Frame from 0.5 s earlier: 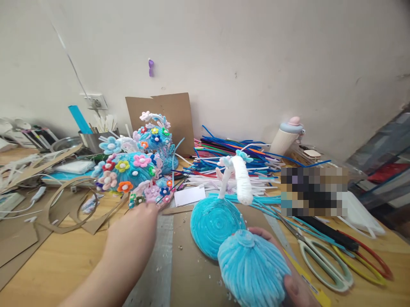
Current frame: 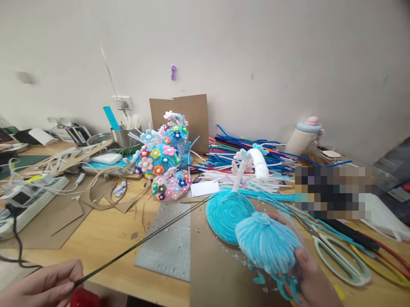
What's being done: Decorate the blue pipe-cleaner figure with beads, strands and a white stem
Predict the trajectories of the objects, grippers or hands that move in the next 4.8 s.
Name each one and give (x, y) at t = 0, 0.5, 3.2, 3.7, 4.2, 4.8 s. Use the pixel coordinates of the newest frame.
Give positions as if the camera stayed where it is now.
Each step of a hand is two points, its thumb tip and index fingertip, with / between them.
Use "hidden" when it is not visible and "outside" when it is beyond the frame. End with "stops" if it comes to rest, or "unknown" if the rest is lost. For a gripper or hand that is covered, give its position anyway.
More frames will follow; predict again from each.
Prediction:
blue pipe-cleaner jellyfish figure: (267, 246) (263, 242) hidden hidden (261, 239) (264, 253)
bunch of dark green floral wires: (144, 191) (84, 205) (125, 208) stops

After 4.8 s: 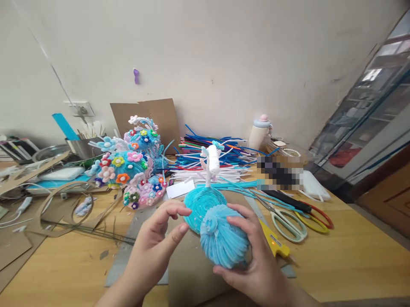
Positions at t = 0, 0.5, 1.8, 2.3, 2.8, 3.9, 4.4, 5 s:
blue pipe-cleaner jellyfish figure: (224, 236) (211, 249) (202, 235) (200, 245) (199, 228) (203, 234) (202, 228) (201, 227)
left hand: (187, 221)/(189, 215) (179, 242)/(184, 221) (173, 236)/(200, 205) (170, 285)/(202, 216) (203, 263)/(193, 204) (213, 270)/(202, 209) (208, 256)/(197, 205) (206, 257)/(193, 202)
right hand: (215, 267)/(228, 221) (205, 290)/(213, 225) (224, 214)/(203, 199) (228, 224)/(203, 200) (231, 213)/(227, 210) (209, 210)/(208, 217) (212, 205)/(212, 207) (203, 222)/(203, 207)

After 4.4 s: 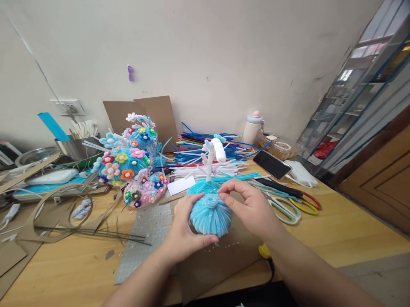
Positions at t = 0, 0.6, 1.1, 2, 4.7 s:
blue pipe-cleaner jellyfish figure: (211, 216) (210, 215) (214, 222) (227, 246) (221, 228)
left hand: (218, 241)/(203, 196) (217, 242)/(199, 193) (216, 262)/(202, 194) outside/(221, 215) (192, 206)/(205, 217)
right hand: (220, 193)/(219, 195) (212, 210)/(210, 196) (212, 216)/(210, 204) (244, 293)/(244, 235) (246, 228)/(210, 208)

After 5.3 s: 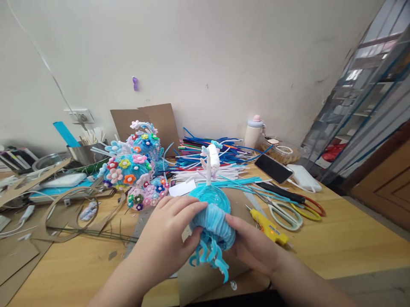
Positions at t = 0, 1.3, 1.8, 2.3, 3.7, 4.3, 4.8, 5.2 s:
blue pipe-cleaner jellyfish figure: (213, 229) (220, 238) (213, 235) (212, 243) (214, 240) (220, 266) (221, 262) (218, 248)
left hand: (198, 224)/(210, 208) (194, 247)/(209, 246) (200, 225)/(201, 226) (199, 228)/(200, 233) (210, 280)/(211, 210) outside/(225, 221) outside/(224, 222) (204, 300)/(216, 212)
right hand: (223, 212)/(205, 211) (216, 271)/(210, 215) (208, 269)/(201, 211) (207, 284)/(198, 218) (229, 207)/(219, 198) (227, 219)/(215, 229) (230, 220)/(223, 234) (221, 207)/(216, 211)

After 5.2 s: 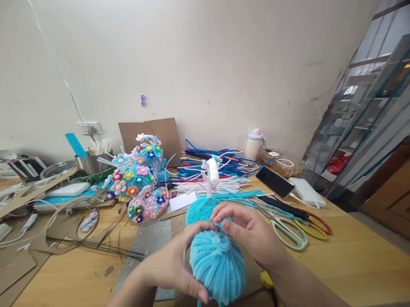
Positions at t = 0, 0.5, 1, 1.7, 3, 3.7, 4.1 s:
blue pipe-cleaner jellyfish figure: (217, 265) (217, 233) (215, 224) (215, 204) (213, 197) (211, 217) (212, 227)
round blue stand with curved white stem: (203, 209) (203, 209) (203, 209) (203, 209) (203, 209) (207, 228) (208, 217)
left hand: outside/(215, 226) (202, 268)/(209, 198) (215, 198)/(212, 201) (213, 178)/(211, 182) (213, 173)/(208, 174) (211, 182)/(209, 183) (210, 185)/(208, 186)
right hand: (219, 222)/(215, 226) (215, 202)/(216, 208) (216, 198)/(218, 204) (218, 178)/(221, 185) (216, 173)/(216, 180) (221, 182)/(218, 190) (231, 184)/(229, 191)

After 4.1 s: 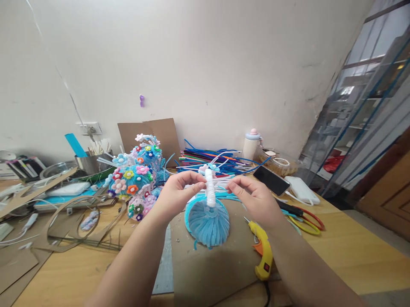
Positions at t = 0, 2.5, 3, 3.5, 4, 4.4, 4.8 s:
blue pipe-cleaner jellyfish figure: (208, 223) (189, 210) (189, 210) (189, 209) (193, 203) (202, 190) (205, 185)
round blue stand with curved white stem: (205, 213) (218, 221) stops
left hand: (207, 183)/(205, 184) (175, 219)/(175, 200) (167, 211)/(163, 199) (188, 194)/(186, 189) (193, 184)/(191, 182) (203, 170)/(200, 170) (201, 167)/(201, 165)
right hand: (227, 182)/(225, 189) (276, 233)/(261, 217) (253, 215)/(245, 205) (241, 192)/(233, 184) (202, 175)/(196, 172) (204, 167)/(199, 169) (209, 161)/(205, 164)

